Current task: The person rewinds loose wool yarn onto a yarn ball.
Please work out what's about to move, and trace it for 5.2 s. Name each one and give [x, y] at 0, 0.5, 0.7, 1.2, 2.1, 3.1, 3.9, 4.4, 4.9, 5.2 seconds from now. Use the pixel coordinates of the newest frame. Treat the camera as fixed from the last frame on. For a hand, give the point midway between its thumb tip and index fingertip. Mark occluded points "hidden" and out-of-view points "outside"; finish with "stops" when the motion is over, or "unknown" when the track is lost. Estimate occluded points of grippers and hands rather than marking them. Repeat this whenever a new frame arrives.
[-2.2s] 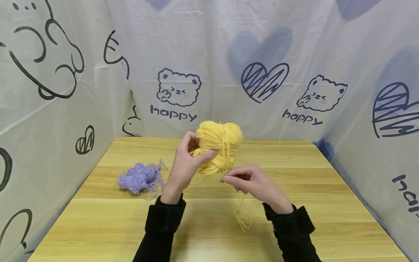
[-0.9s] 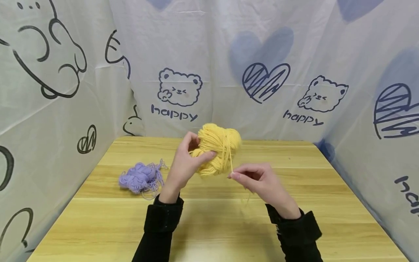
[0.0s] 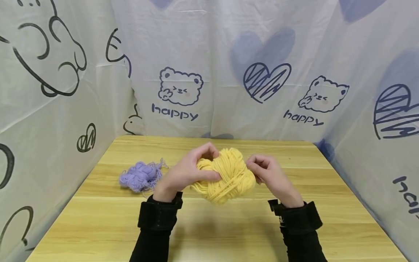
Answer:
yellow yarn ball: [225, 175] [223, 160] [222, 152] [216, 141] [226, 153] [233, 158] [238, 158] [254, 171] [277, 184] [282, 190]
left hand: [218, 170] [214, 158] [211, 152] [202, 141] [213, 153] [216, 154] [221, 156] [224, 162] [169, 166] [140, 170]
right hand: [244, 169] [243, 162] [238, 169] [221, 186] [240, 167] [241, 171] [250, 151] [248, 155] [269, 166] [275, 173]

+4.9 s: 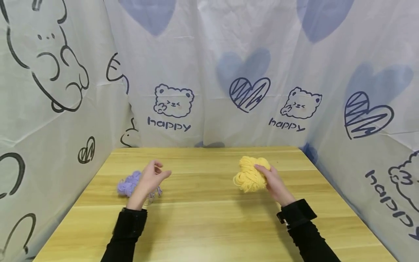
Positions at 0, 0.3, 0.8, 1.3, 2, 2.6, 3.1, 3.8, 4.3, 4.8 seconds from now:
yellow yarn ball: [253, 174] [262, 183] [262, 185] [261, 180] stops
purple yarn ball: [136, 185] [139, 184] [141, 184] [154, 171] [204, 153] [206, 149] [184, 142] [210, 171] [202, 158] [194, 147]
left hand: [164, 169] [138, 175] [130, 181] [151, 171] [200, 151] [202, 146] [181, 140] [209, 171] [198, 157] [192, 146]
right hand: [254, 166] [261, 173] [266, 172] [256, 160] [212, 152] [212, 150] [209, 165] [222, 163] [214, 168] [209, 174]

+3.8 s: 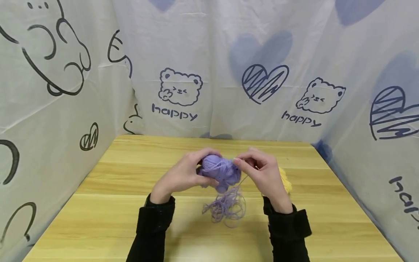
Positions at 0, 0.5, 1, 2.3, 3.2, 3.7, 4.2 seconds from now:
purple yarn ball: [219, 172] [212, 158] [203, 144] [208, 148] [219, 171] [219, 167] [206, 146]
left hand: [218, 172] [207, 156] [200, 143] [201, 145] [217, 170] [212, 164] [203, 145]
right hand: [234, 163] [223, 167] [218, 175] [220, 171] [234, 164] [228, 168] [222, 172]

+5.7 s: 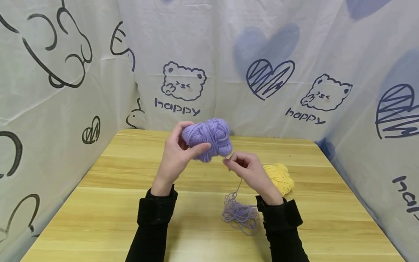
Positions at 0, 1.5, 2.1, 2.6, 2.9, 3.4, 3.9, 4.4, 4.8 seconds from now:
purple yarn ball: [208, 140] [221, 162] [209, 145] [221, 166] [224, 171] [212, 145] [217, 154] [225, 173] [223, 163]
left hand: [201, 138] [214, 158] [206, 142] [220, 165] [221, 169] [205, 141] [214, 152] [222, 171] [215, 159]
right hand: [226, 166] [230, 166] [226, 169] [241, 159] [234, 158] [224, 169] [230, 171] [242, 157] [231, 165]

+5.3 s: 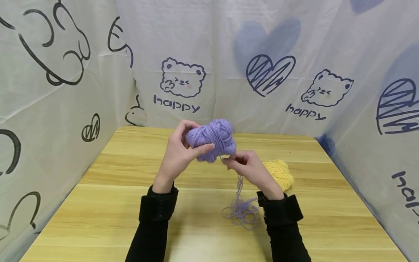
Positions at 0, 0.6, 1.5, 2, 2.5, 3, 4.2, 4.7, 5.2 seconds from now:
purple yarn ball: [212, 140] [223, 163] [208, 139] [203, 138] [230, 170] [226, 164] [210, 134] [227, 152] [231, 172]
left hand: [205, 139] [217, 163] [197, 135] [200, 136] [227, 169] [220, 162] [200, 136] [214, 149] [229, 162]
right hand: [224, 166] [237, 164] [227, 167] [230, 174] [246, 162] [243, 159] [220, 184] [237, 170] [249, 154]

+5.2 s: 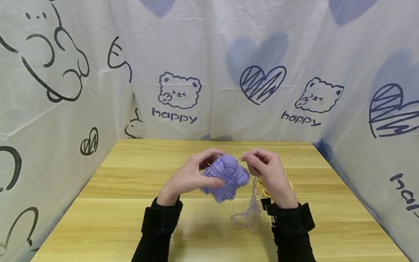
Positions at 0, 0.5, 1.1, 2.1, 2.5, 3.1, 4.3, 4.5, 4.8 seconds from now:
purple yarn ball: [225, 178] [215, 154] [220, 173] [214, 152] [220, 182] [220, 168] [217, 171] [214, 158] [213, 153]
left hand: [223, 168] [207, 148] [212, 164] [206, 148] [213, 171] [214, 163] [213, 166] [207, 154] [203, 149]
right hand: [242, 159] [222, 181] [235, 175] [222, 185] [234, 182] [234, 177] [242, 166] [235, 177] [227, 187]

